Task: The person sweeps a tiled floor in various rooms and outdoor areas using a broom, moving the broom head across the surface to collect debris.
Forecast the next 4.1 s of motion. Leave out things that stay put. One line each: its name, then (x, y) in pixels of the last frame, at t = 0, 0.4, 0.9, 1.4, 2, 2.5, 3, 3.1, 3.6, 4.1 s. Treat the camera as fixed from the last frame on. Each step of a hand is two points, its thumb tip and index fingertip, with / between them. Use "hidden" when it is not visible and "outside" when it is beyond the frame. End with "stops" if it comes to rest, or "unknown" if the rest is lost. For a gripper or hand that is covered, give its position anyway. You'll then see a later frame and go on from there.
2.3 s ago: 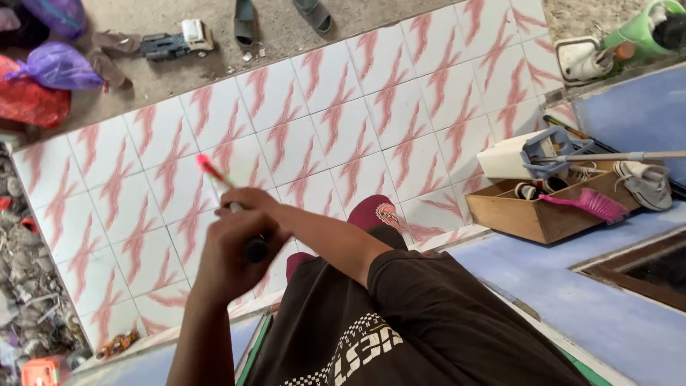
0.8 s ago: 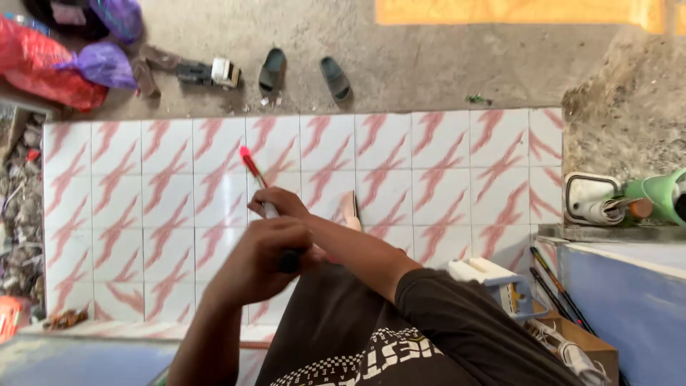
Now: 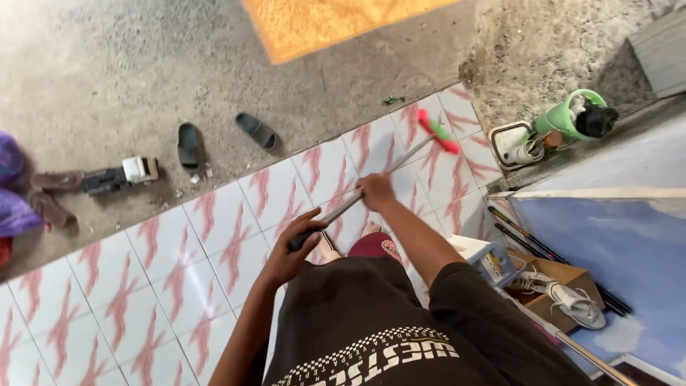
broom with pink and green head and grey handle: (372, 186) (300, 204) (461, 119) (578, 50) (604, 69) outside (627, 30) (654, 5) (605, 95) (590, 122)
left hand: (319, 236)/(324, 225) (306, 227)/(308, 231) (524, 119)/(508, 121) (594, 63)/(580, 69) outside outside outside outside outside outside
right hand: (362, 191)/(358, 190) (286, 216)/(281, 207) (422, 141)/(415, 133) (515, 78)/(518, 73) (547, 100)/(550, 96) (582, 3)/outside (558, 67)/(563, 63) (579, 44)/(582, 41) (543, 118)/(543, 119) (530, 141)/(535, 147)

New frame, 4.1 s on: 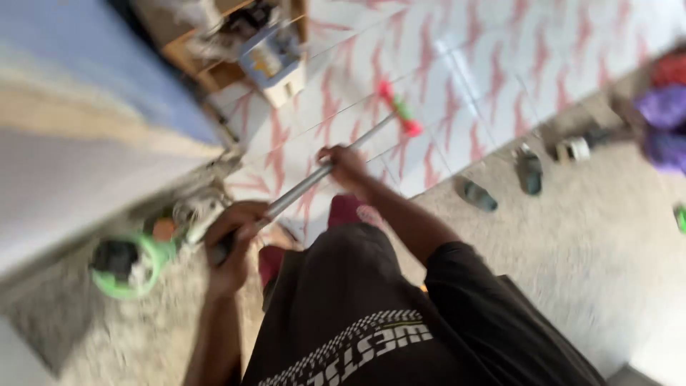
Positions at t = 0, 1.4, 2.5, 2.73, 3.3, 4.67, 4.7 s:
broom with pink and green head and grey handle: (326, 168) (386, 168) (659, 84) (632, 108) outside outside outside
left hand: (254, 224)/(260, 225) (473, 167)/(446, 159) outside outside outside outside outside
right hand: (327, 167)/(321, 160) (373, 159)/(376, 161) (580, 83)/(584, 77) (563, 110)/(562, 112) (633, 53)/(634, 57) outside outside

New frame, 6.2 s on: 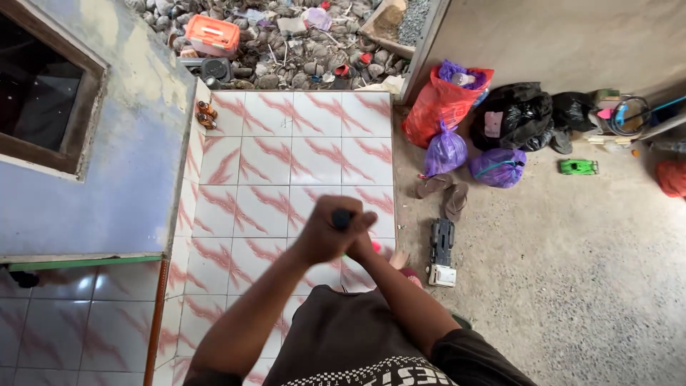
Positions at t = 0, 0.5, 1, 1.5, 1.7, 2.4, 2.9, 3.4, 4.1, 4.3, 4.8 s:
broom with pink and green head and grey handle: (359, 236) (375, 101) (324, 94) (338, 171) (343, 235) outside (283, 242) (297, 75) (281, 91) (271, 133) (261, 382)
left hand: (371, 216)/(348, 227) (398, 121)/(395, 114) (292, 70)/(299, 81) (340, 186)/(345, 190) (357, 321)/(377, 312) outside (306, 236)/(302, 254) (286, 92)/(282, 93) (245, 98)/(254, 101) (236, 174)/(252, 176) outside
right hand: (331, 230)/(337, 228) (364, 122)/(364, 122) (327, 130)/(323, 127) (339, 183)/(339, 179) (348, 234)/(344, 238) outside (297, 245)/(293, 247) (309, 96)/(306, 98) (291, 113)/(289, 115) (285, 154)/(283, 149) (281, 350)/(273, 339)

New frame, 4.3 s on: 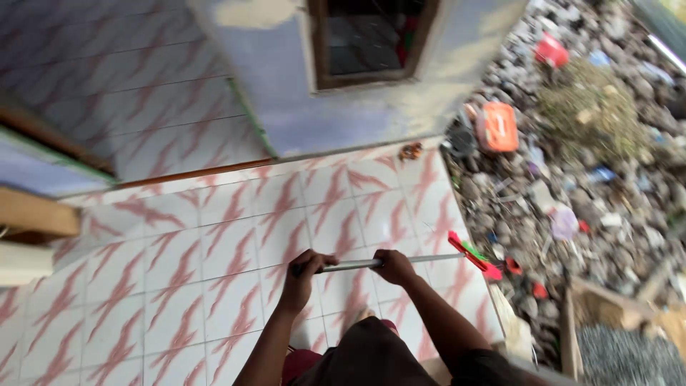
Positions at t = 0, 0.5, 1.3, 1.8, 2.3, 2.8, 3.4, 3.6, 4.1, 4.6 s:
broom with pink and green head and grey handle: (381, 262) (121, 343) outside outside (63, 212) outside (160, 243) (153, 216) (146, 172) (257, 149)
left hand: (317, 258)/(321, 271) outside outside outside outside outside (33, 247)/(27, 255) (7, 202)/(16, 213) (96, 173)/(91, 175) (182, 118)/(183, 129)
right hand: (372, 269)/(376, 265) (170, 330)/(182, 316) outside (13, 231)/(16, 223) (126, 218)/(125, 216) outside (198, 252)/(200, 245) (192, 228)/(195, 219) (164, 194)/(169, 184) (274, 168)/(277, 160)

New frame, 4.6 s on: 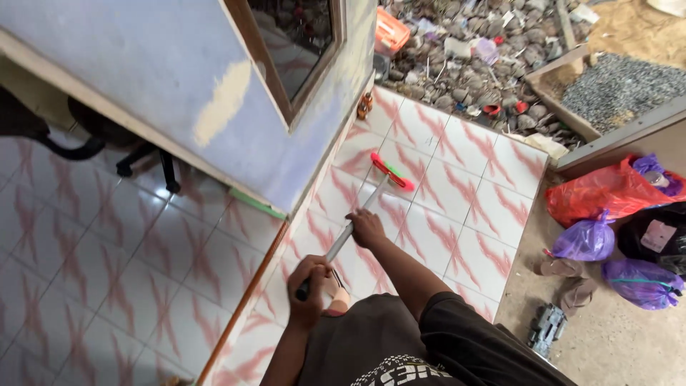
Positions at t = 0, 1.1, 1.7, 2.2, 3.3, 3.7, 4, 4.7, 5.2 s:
broom with pink and green head and grey handle: (353, 225) (370, 107) (394, 35) (428, 19) outside outside outside (599, 54) (564, 112)
left hand: (319, 266)/(327, 272) (366, 97)/(358, 103) outside outside outside outside outside outside (579, 57)/(578, 73)
right hand: (352, 226)/(347, 219) (365, 135)/(363, 129) (375, 78)/(374, 73) (412, 54)/(414, 50) (473, 8)/outside outside (580, 28)/(586, 28) (576, 75)/(574, 75) (555, 77)/(542, 85)

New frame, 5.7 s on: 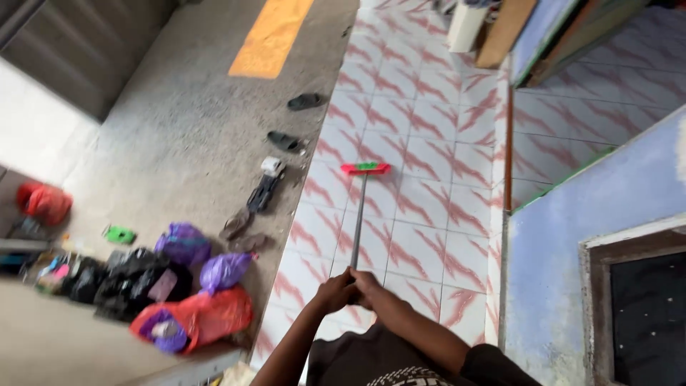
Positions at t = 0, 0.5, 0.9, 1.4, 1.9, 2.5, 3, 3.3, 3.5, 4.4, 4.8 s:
broom with pink and green head and grey handle: (359, 220) (403, 164) (407, 103) (411, 56) (435, 6) outside outside outside outside outside outside
left hand: (357, 286)/(352, 269) (401, 219)/(396, 210) (410, 157)/(412, 141) (408, 94)/(413, 83) (445, 37)/(442, 29) outside outside outside outside outside outside
right hand: (352, 265)/(341, 279) (400, 206)/(396, 206) (409, 145)/(405, 147) (406, 102)/(413, 98) (436, 46)/(438, 44) outside outside outside outside outside outside

